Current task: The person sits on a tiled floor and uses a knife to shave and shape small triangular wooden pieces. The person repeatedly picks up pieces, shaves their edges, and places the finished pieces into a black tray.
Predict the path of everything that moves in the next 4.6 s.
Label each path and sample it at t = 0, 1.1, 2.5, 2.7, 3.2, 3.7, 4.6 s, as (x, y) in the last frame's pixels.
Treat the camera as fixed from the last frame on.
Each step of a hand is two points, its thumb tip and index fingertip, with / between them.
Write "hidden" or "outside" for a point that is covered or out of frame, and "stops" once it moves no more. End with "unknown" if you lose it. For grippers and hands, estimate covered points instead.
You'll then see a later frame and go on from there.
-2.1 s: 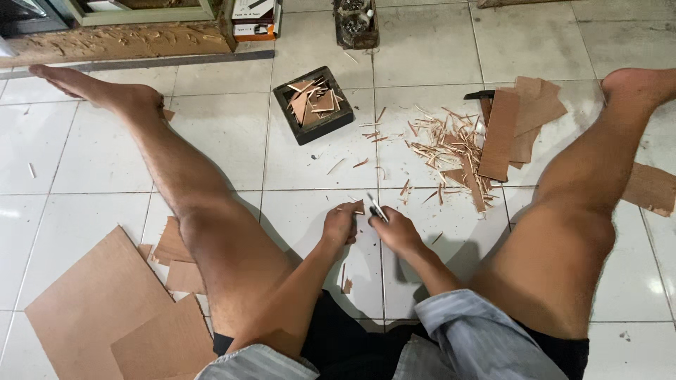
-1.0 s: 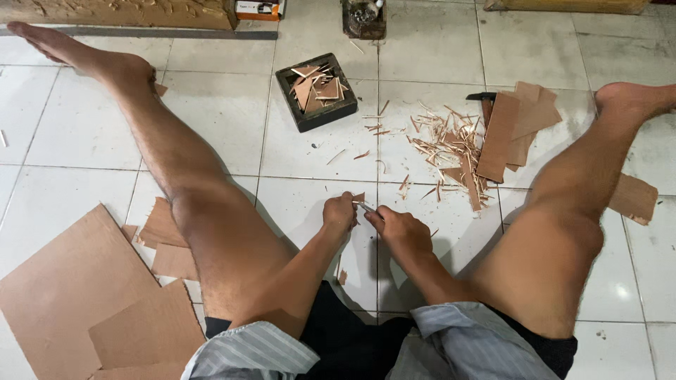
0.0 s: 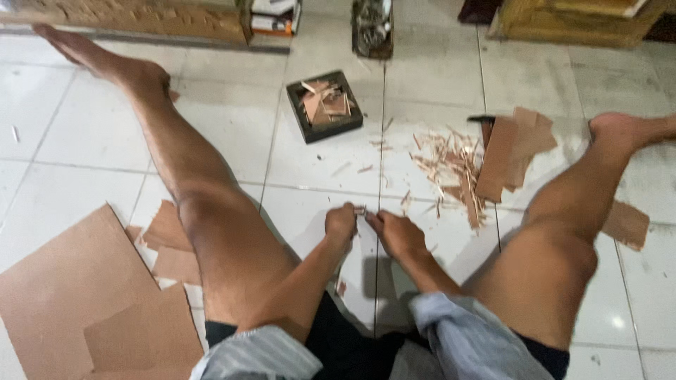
utility knife: (369, 214) (374, 213) (394, 215) (397, 214) (391, 199) (370, 131) hidden
small triangular wood piece: (359, 211) (362, 208) (375, 206) (376, 206) (367, 198) hidden hidden
long rectangular plywood strip: (495, 159) (495, 159) (495, 159) (495, 159) (495, 159) (495, 159) (478, 136)
left hand: (351, 206)/(358, 219) (352, 205)/(359, 218) (370, 190)/(367, 213) (373, 188)/(367, 210) (363, 178)/(362, 204) (318, 175)/(340, 191) (355, 182)/(357, 198)
right hand: (369, 215)/(377, 227) (372, 213)/(379, 230) (386, 194)/(383, 208) (385, 197)/(388, 207) (373, 193)/(375, 204) (355, 122)/(354, 128) (476, 172)/(499, 160)

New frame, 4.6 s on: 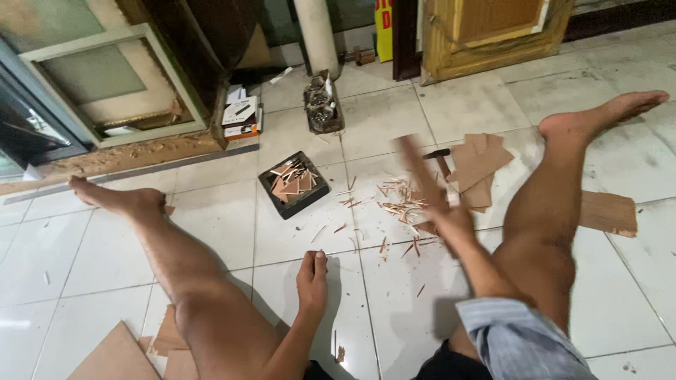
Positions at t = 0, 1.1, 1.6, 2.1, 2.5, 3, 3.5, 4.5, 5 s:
utility knife: hidden (425, 219) (446, 206) (363, 270) (344, 266) (342, 273) (336, 283) (338, 282) (351, 278)
small triangular wood piece: (425, 227) hidden (431, 221) (344, 257) (330, 265) stops
long rectangular plywood strip: (425, 179) (376, 211) stops
left hand: (318, 253)/(326, 267) (305, 254)/(317, 260) (313, 253)/(325, 261) (342, 261)/(341, 258) (325, 270)/(325, 269) (330, 273)/(327, 274) (323, 275)/(323, 274) (329, 277)/(331, 273) (326, 275)/(329, 276)
right hand: (425, 215)/(446, 197) (423, 233)/(430, 230) (426, 216)/(438, 215) (346, 254)/(347, 263) (348, 271)/(354, 273) (349, 280)/(354, 285) (341, 283)/(347, 289) (345, 286)/(351, 293) (355, 285)/(361, 290)

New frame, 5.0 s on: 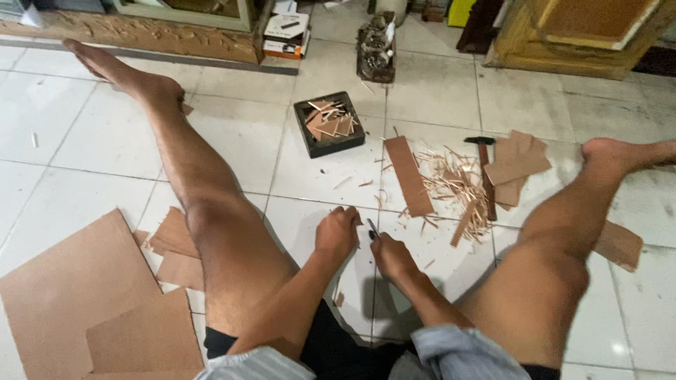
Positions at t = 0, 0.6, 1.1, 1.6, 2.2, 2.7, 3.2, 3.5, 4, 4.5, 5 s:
utility knife: (374, 232) (373, 234) (390, 225) (379, 225) (367, 232) (365, 227) (397, 222) (393, 219) (386, 222) (400, 220) (379, 222)
left hand: (353, 221)/(355, 224) (352, 224)/(354, 224) (360, 230)/(353, 214) (353, 219)/(348, 221) (355, 223)/(351, 223) (357, 221)/(353, 224) (360, 218)/(355, 210) (369, 229)/(361, 222) (362, 207)/(366, 222) (355, 206)/(356, 218) (364, 216)/(365, 231)
right hand: (378, 240)/(379, 246) (377, 241)/(378, 249) (380, 224)/(376, 237) (388, 222)/(384, 232) (367, 231)/(371, 247) (365, 230)/(367, 245) (393, 207)/(378, 227) (381, 216)/(379, 229) (378, 218)/(374, 228) (388, 209)/(386, 227) (368, 219)/(369, 238)

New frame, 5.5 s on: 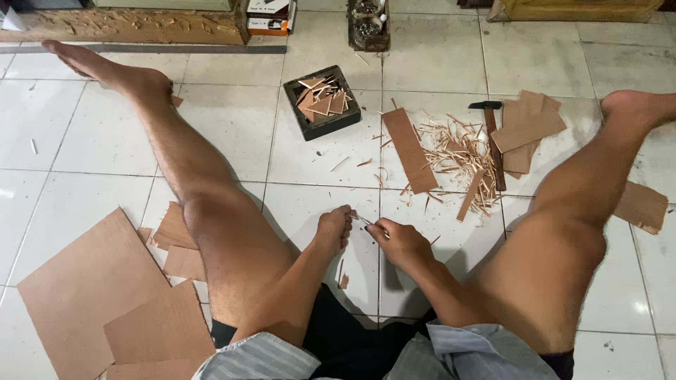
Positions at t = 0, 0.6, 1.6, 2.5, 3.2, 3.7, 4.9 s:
utility knife: (369, 224) (369, 226) (362, 221) (385, 206) (372, 209) (368, 217) (383, 192)
small triangular wood piece: (352, 214) (352, 214) (352, 214) (372, 206) (359, 208) (358, 208) (364, 198)
left hand: (347, 206)/(354, 218) (348, 210)/(355, 219) (350, 209)/(354, 219) (371, 201)/(371, 216) (360, 205)/(362, 216) (349, 205)/(356, 217) (351, 189)/(363, 210)
right hand: (374, 224)/(376, 233) (369, 228)/(375, 238) (367, 220)/(374, 236) (371, 210)/(376, 218) (368, 209)/(368, 227) (371, 218)/(379, 228) (367, 199)/(370, 208)

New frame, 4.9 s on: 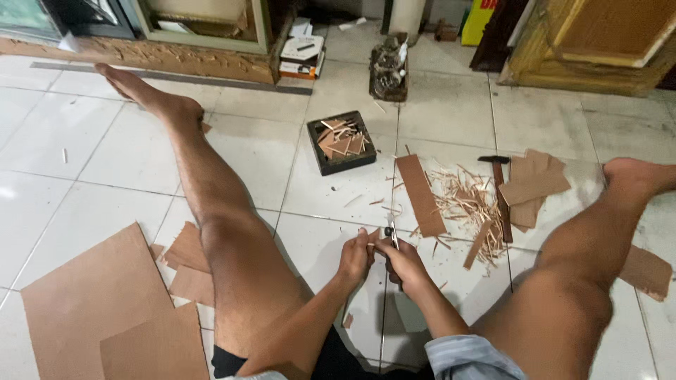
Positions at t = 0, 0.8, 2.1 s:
utility knife: (392, 235) (433, 209) (391, 255)
long rectangular plywood strip: (420, 195) (418, 192) (360, 253)
left hand: (361, 229)/(370, 250) (335, 217)/(362, 241) (305, 214)/(323, 217)
right hand: (376, 240)/(378, 249) (413, 226)/(439, 211) (386, 266)/(384, 261)

